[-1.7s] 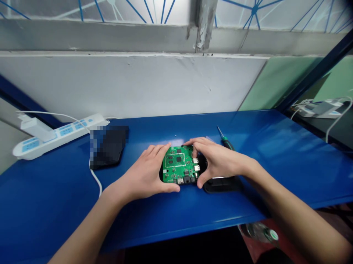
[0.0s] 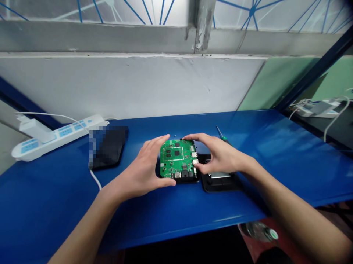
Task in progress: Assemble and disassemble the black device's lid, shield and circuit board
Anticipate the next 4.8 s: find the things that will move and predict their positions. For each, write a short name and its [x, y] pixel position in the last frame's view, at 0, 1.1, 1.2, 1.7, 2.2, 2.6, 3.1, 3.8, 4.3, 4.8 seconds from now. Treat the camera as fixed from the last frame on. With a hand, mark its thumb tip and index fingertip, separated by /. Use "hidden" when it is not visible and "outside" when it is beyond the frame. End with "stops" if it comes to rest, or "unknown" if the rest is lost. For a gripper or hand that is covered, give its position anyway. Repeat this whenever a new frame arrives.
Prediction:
green circuit board: [178, 159] [177, 153] [177, 153] [178, 152] [177, 153] [177, 152] [180, 157] [179, 158] [177, 149] [179, 146]
left hand: [173, 179]/[171, 137] [171, 169]/[172, 134] [170, 168]/[172, 134] [170, 168]/[172, 134] [169, 169]/[171, 134] [169, 168]/[171, 134] [178, 169]/[180, 136] [181, 177]/[170, 128] [182, 172]/[162, 123] [171, 160]/[164, 124]
right hand: [198, 165]/[185, 139] [191, 172]/[183, 128] [191, 171]/[183, 127] [190, 172]/[184, 128] [190, 171]/[184, 128] [190, 172]/[184, 128] [185, 173]/[179, 132] [183, 190]/[184, 126] [184, 177]/[188, 121] [190, 165]/[191, 118]

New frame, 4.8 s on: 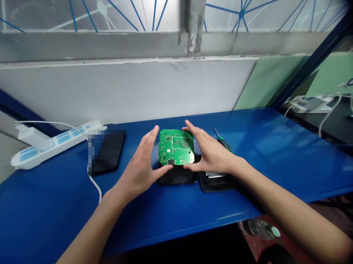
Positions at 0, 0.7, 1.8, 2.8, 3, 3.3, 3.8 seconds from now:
green circuit board: [176, 147] [175, 152] [176, 154] [165, 154] stops
left hand: [169, 162]/[160, 127] [170, 168]/[166, 132] [174, 168]/[170, 134] [177, 177]/[152, 123] [176, 181]/[159, 127] [176, 181]/[159, 127] [176, 180]/[158, 130]
right hand: [187, 166]/[186, 120] [189, 170]/[182, 124] [184, 173]/[178, 130] [183, 170]/[181, 124] [183, 173]/[181, 125] [186, 173]/[181, 126] [189, 170]/[183, 123]

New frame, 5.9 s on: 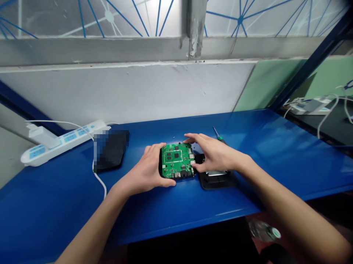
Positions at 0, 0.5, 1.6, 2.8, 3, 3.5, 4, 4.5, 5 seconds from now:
green circuit board: [177, 161] [175, 163] [177, 176] stops
black device base shell: [178, 166] [177, 164] [177, 166] [178, 181] stops
black lid with metal shield: [216, 177] [216, 177] [216, 177] [216, 170] [216, 172] [196, 158] [178, 152] [183, 146] [179, 150]
left hand: [174, 182]/[167, 146] [177, 184]/[169, 154] [178, 189]/[169, 161] [217, 198]/[205, 152] [218, 199]/[209, 151] [192, 183]/[189, 140] [175, 175]/[170, 141] [180, 165]/[180, 134] [176, 172]/[175, 138]
right hand: [195, 165]/[184, 137] [192, 164]/[182, 143] [208, 135]/[209, 130] [207, 137]/[206, 132] [208, 135]/[207, 131] [208, 149]/[199, 134] [195, 180]/[196, 123] [196, 168]/[202, 118] [194, 172]/[196, 123]

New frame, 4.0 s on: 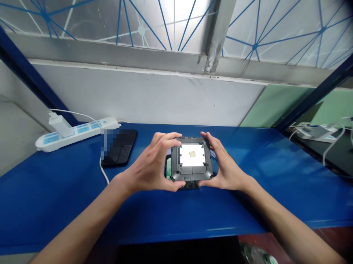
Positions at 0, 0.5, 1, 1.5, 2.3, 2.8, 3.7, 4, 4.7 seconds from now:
black lid with metal shield: [191, 158] [195, 153] [190, 157] [191, 157] [191, 169] [189, 170] [190, 157] stops
left hand: [180, 180]/[182, 147] [186, 172]/[191, 141] [182, 178]/[186, 145] [181, 174]/[188, 146] [195, 185]/[192, 140] [198, 202]/[184, 136] [187, 175]/[190, 138] [186, 178]/[191, 141] [184, 175]/[189, 142]
right hand: [199, 189]/[207, 133] [201, 177]/[213, 130] [198, 181]/[207, 133] [198, 181]/[213, 133] [196, 207]/[215, 138] [193, 197]/[204, 139] [200, 176]/[207, 134] [200, 179]/[207, 134] [199, 178]/[211, 134]

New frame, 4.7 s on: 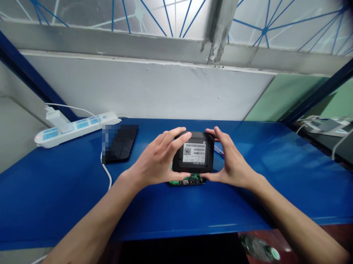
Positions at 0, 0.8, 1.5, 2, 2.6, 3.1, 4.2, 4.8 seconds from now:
black lid with metal shield: [194, 153] [189, 165] [187, 165] [187, 166] [187, 167] [188, 166] [190, 169] [196, 182]
clear and red screwdriver: [220, 152] [220, 152] [220, 152] [220, 152] [220, 152] [220, 152] [215, 149] [231, 135]
left hand: [188, 171]/[193, 136] [185, 186]/[187, 148] [186, 186]/[187, 150] [187, 188]/[188, 150] [187, 188]/[186, 151] [187, 192]/[185, 149] [190, 190]/[185, 159] [195, 214]/[196, 169]
right hand: [202, 173]/[216, 127] [200, 188]/[198, 138] [198, 190]/[196, 140] [199, 191]/[194, 143] [198, 191]/[194, 145] [195, 186]/[192, 146] [213, 142]/[212, 134] [233, 131]/[240, 115]

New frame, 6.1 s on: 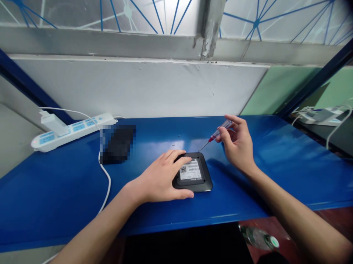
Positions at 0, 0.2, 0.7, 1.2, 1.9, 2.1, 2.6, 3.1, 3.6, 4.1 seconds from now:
clear and red screwdriver: [216, 134] [216, 134] [214, 137] [216, 137] [214, 139] [213, 138] [214, 138] [213, 132] [198, 138] [198, 138]
right hand: [222, 129]/[224, 118] [222, 129]/[224, 118] [218, 132]/[220, 121] [221, 131]/[223, 120] [220, 132]/[221, 124] [217, 133]/[218, 124] [216, 132]/[217, 124] [218, 128]/[224, 124] [201, 138]/[208, 139] [201, 139]/[205, 138]

